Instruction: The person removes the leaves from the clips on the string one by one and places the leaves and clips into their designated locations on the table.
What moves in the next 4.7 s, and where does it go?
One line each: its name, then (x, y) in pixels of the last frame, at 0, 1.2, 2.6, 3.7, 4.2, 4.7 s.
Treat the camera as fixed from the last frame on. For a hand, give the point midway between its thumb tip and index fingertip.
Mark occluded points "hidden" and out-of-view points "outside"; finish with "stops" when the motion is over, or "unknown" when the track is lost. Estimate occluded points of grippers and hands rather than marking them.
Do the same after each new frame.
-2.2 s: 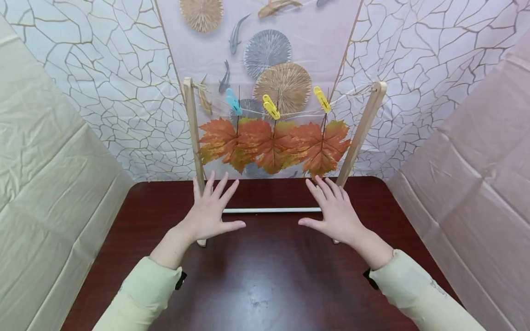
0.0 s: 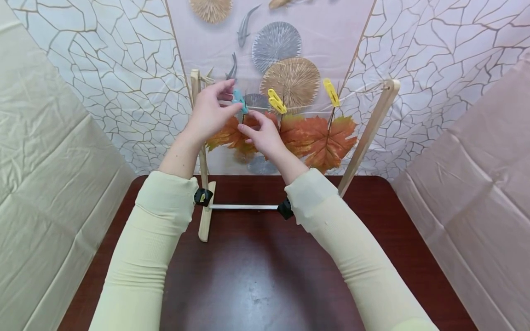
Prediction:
blue clothespin: (240, 101) (238, 99) (203, 133) (196, 172) (192, 194) (191, 218)
orange maple leaf: (233, 137) (233, 157) (240, 193) (295, 202) (320, 214) (340, 229)
left hand: (245, 94) (239, 91) (204, 128) (198, 166) (193, 188) (193, 214)
right hand: (247, 119) (246, 129) (252, 159) (312, 163) (336, 174) (361, 191)

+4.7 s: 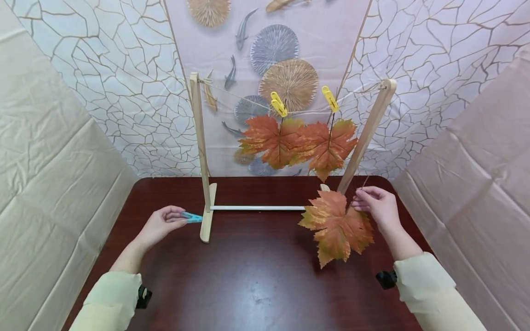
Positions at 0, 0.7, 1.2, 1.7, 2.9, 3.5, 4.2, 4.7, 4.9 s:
blue clothespin: (192, 218) (194, 244) (194, 246) stops
orange maple leaf: (338, 226) (351, 244) (350, 252) (345, 256) stops
left hand: (194, 215) (195, 243) (193, 247) (190, 243) (211, 161) (234, 132) (263, 105) (274, 95) (278, 96)
right hand: (360, 190) (378, 217) (375, 228) (382, 225) (358, 163) (333, 146) (307, 129) (295, 121) (291, 120)

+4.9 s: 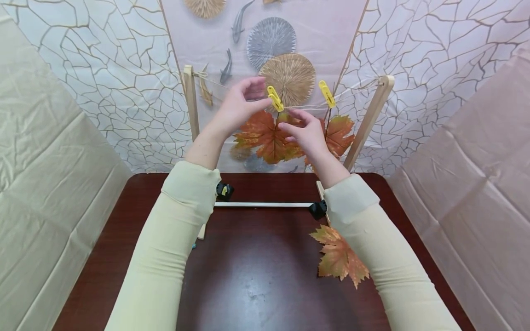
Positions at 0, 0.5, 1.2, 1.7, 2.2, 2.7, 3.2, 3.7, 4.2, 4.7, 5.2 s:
yellow clothespin: (275, 98) (278, 100) (278, 103) (276, 101) (268, 93) (256, 102) (247, 115) (233, 130) (218, 147) (203, 165) (191, 185)
orange maple leaf: (267, 136) (267, 136) (265, 147) (265, 148) (263, 154) (262, 169) (275, 177) (290, 185) (309, 189) (325, 201) (341, 214)
left hand: (275, 91) (283, 96) (284, 96) (278, 94) (268, 87) (257, 96) (249, 111) (234, 127) (218, 147) (204, 165) (192, 186)
right hand: (288, 116) (284, 118) (279, 121) (279, 122) (278, 128) (280, 140) (294, 146) (311, 153) (333, 156) (350, 168) (365, 183)

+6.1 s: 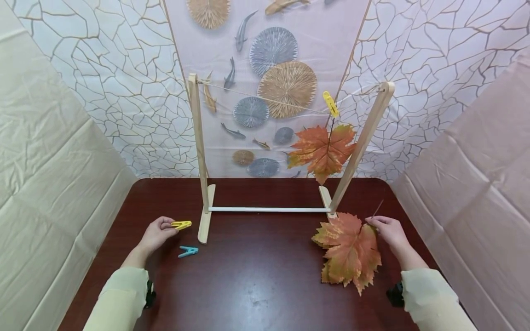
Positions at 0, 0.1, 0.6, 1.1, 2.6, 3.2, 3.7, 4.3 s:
yellow clothespin: (181, 224) (182, 228) (182, 234) stops
orange maple leaf: (349, 246) (350, 249) (349, 257) stops
left hand: (183, 226) (183, 230) (182, 236) (179, 236) (219, 150) (262, 119) (293, 103) (323, 95)
right hand: (371, 218) (371, 222) (373, 232) (380, 232) (372, 161) (359, 146) (348, 132) (339, 123)

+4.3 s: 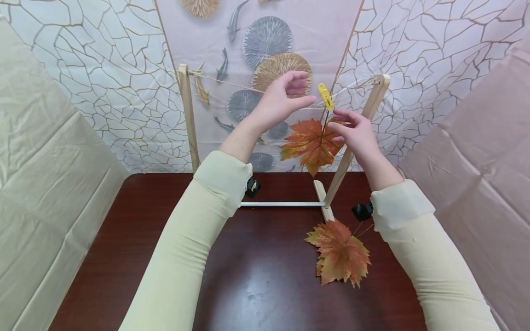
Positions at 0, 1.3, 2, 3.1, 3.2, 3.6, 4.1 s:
yellow clothespin: (325, 97) (332, 101) (324, 91) (278, 103) (270, 108) (248, 126) (218, 146)
orange maple leaf: (315, 144) (317, 154) (315, 158) (333, 173) (331, 174) (328, 181) (330, 191)
left hand: (318, 89) (338, 93) (325, 86) (278, 100) (272, 105) (249, 122) (221, 141)
right hand: (334, 117) (333, 122) (330, 124) (339, 137) (341, 139) (344, 146) (351, 156)

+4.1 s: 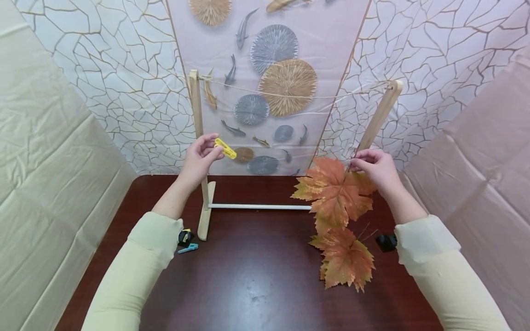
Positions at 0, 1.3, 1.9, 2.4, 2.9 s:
yellow clothespin: (225, 148) (176, 201) (173, 222) (172, 225) (174, 228)
orange maple leaf: (335, 193) (349, 239) (349, 250) (346, 256) (343, 256)
left hand: (228, 143) (178, 202) (176, 224) (175, 229) (170, 226)
right hand: (355, 160) (370, 203) (369, 217) (367, 228) (374, 227)

